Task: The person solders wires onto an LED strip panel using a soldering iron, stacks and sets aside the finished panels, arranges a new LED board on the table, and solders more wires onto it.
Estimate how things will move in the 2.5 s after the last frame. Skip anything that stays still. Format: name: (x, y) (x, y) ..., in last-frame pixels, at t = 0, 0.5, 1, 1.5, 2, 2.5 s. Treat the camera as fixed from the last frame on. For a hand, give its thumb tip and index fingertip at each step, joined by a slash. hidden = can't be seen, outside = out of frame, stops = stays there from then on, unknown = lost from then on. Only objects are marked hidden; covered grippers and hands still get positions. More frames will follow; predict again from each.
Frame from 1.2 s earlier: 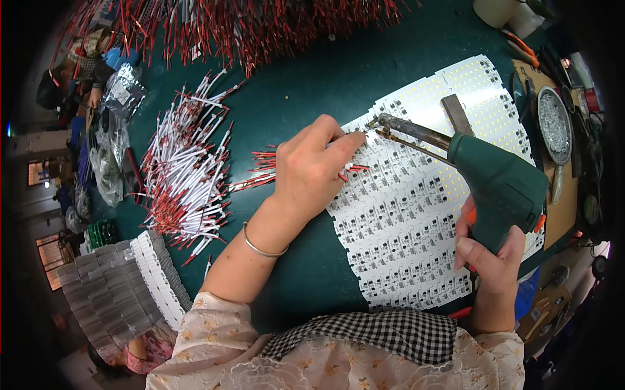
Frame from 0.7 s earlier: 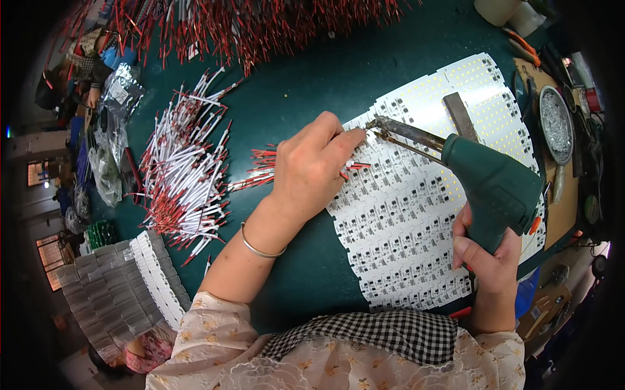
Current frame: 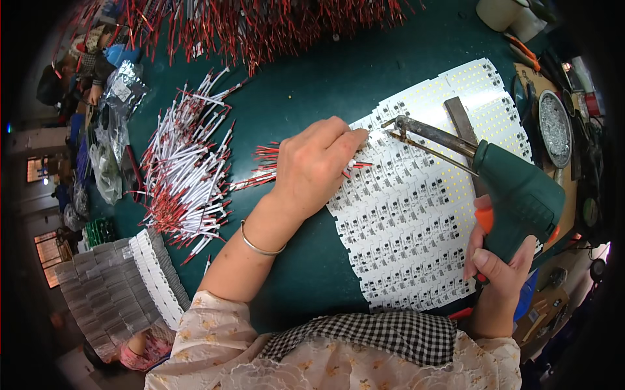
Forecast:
green soldering gun: (511, 189) (498, 193) (486, 200) (531, 203) (492, 202) (505, 206)
small bunch of red and white wires: (303, 167) (301, 164) (298, 167) (300, 168) (302, 163) (272, 207)
left hand: (343, 144)/(358, 132) (342, 148)/(364, 139) (350, 155)/(363, 143) (349, 156)/(363, 142) (363, 160)/(371, 148) (303, 164)/(313, 140)
right hand: (475, 251)/(486, 197) (465, 255)/(475, 202) (455, 261)/(461, 222) (481, 258)/(494, 204) (487, 238)/(504, 203) (486, 238)/(508, 213)

